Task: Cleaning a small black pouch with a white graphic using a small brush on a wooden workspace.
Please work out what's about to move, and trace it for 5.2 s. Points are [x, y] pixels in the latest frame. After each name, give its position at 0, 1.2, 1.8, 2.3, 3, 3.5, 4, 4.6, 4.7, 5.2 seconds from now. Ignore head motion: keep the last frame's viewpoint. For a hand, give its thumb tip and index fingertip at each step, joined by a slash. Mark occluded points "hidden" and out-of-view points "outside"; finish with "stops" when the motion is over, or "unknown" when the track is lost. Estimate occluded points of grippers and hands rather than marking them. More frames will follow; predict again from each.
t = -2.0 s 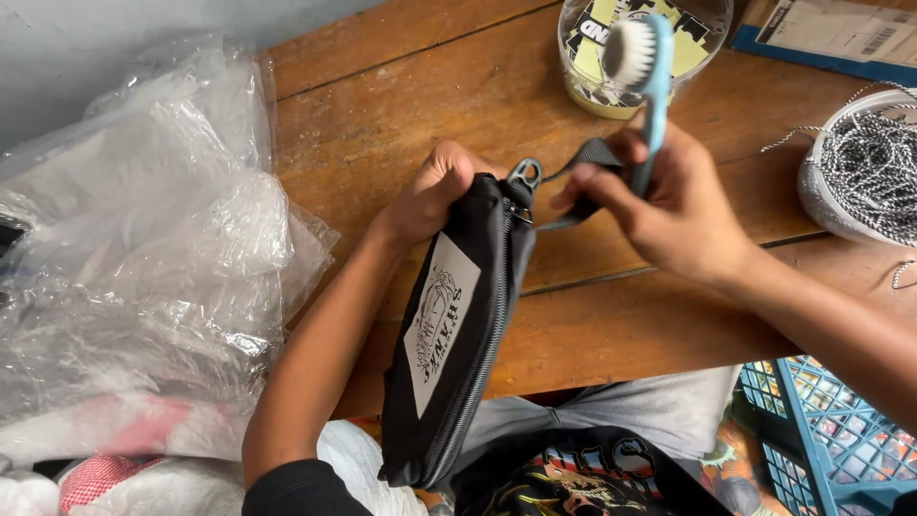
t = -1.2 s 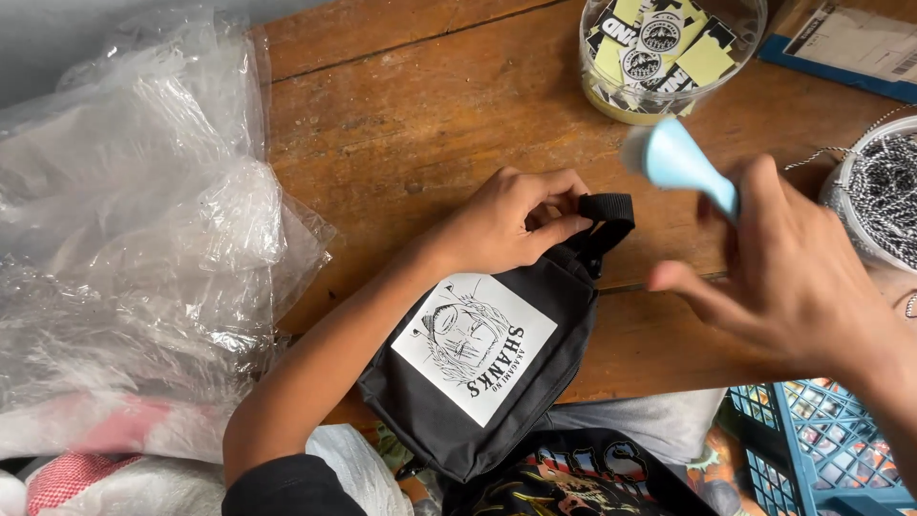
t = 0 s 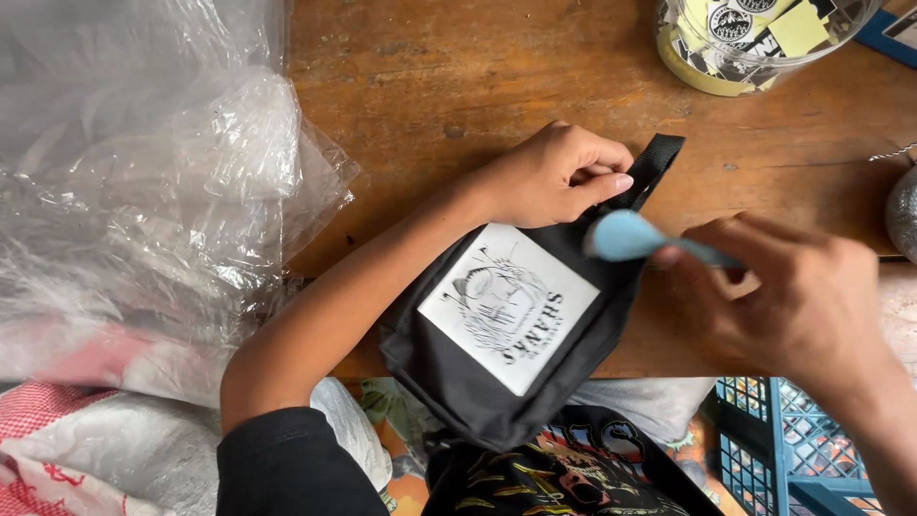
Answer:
black pouch with white graphic: [513, 315] [517, 309] [516, 306] [512, 308] [517, 297] [524, 299] [524, 300] [522, 298] [519, 300] [527, 295]
small light blue brush: [648, 242] [583, 314] [511, 400] [510, 369] [599, 234] [583, 201] [590, 136] [571, 133] [569, 134] [577, 134]
left hand: [628, 181]/[588, 192] [616, 151]/[644, 157] [607, 151]/[630, 156] [609, 151]/[626, 149] [565, 169]/[559, 160] [520, 220]/[535, 182] [518, 221]/[533, 182] [522, 222]/[534, 169] stops
right hand: [660, 247]/[680, 250] [636, 349]/[644, 313] [532, 399]/[542, 369] [523, 372]/[540, 351] [616, 243]/[637, 248] [593, 204]/[622, 223] [584, 212]/[607, 169] [564, 189]/[600, 190] [555, 204]/[583, 184] [573, 188]/[594, 189]

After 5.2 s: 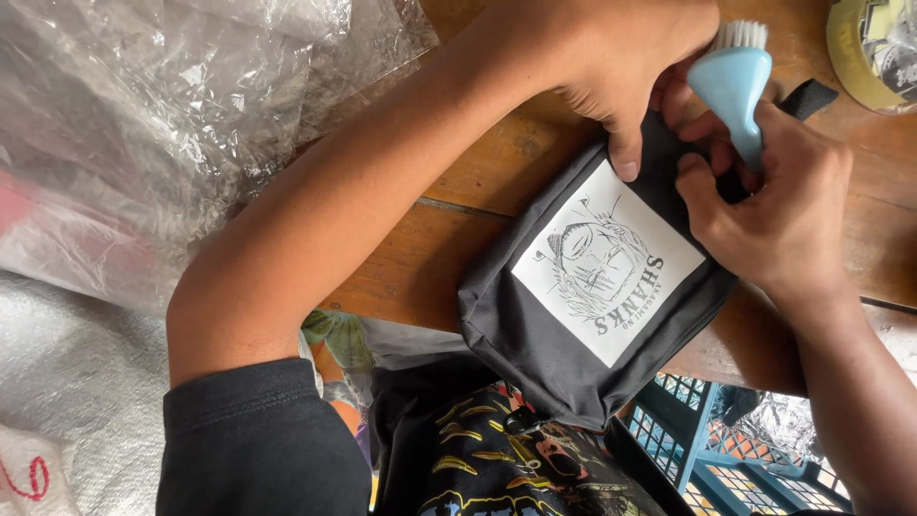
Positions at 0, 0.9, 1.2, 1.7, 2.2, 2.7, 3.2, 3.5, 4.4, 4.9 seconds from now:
black pouch with white graphic: [605, 269] [593, 272] [601, 272] [591, 274] [591, 269] [591, 271] [602, 273] [604, 274] [675, 109] [791, 118]
small light blue brush: [735, 95] [698, 240] [736, 204] [715, 196] [688, 206] [691, 212] [746, 150] [762, 198] outside outside
left hand: [625, 185]/[659, 122] [620, 180]/[651, 126] [618, 184]/[653, 128] [624, 178]/[659, 130] [622, 174]/[656, 128] [618, 178]/[655, 130] [616, 180]/[653, 125] [617, 177]/[654, 130] [683, 195]/[657, 196] [770, 185]/[778, 169]
right hand: [694, 159]/[723, 169] [657, 230]/[733, 226] [705, 196]/[739, 208] [738, 208]/[688, 181] [731, 222]/[685, 177] [719, 217]/[698, 184] [745, 150]/[803, 172] [771, 192]/[825, 223] [887, 241]/outside [811, 192]/[856, 153]

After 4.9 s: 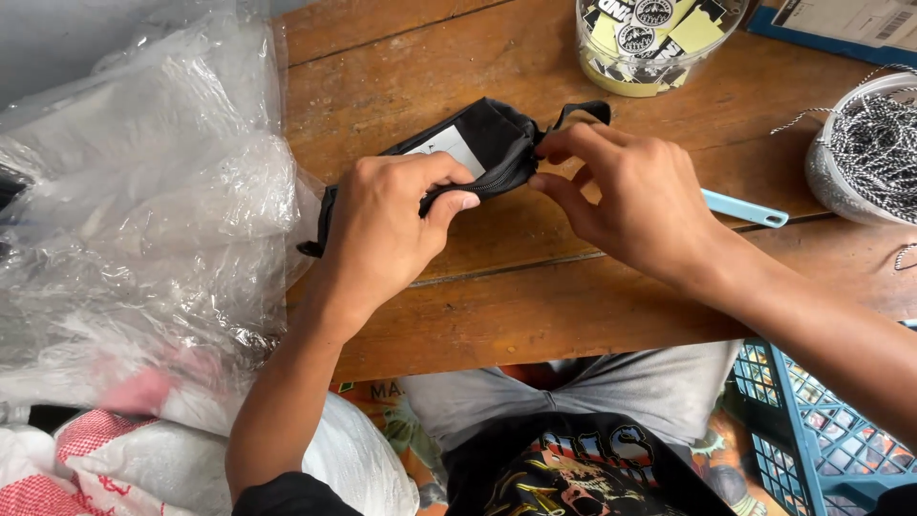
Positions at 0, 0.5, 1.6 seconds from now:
black pouch with white graphic: [437, 165] [426, 181] [402, 195]
left hand: [475, 195]/[468, 186] [490, 195]/[494, 168] [474, 103]/[485, 64]
right hand: [540, 181]/[548, 149] [546, 167]/[545, 142] [502, 115]/[514, 112]

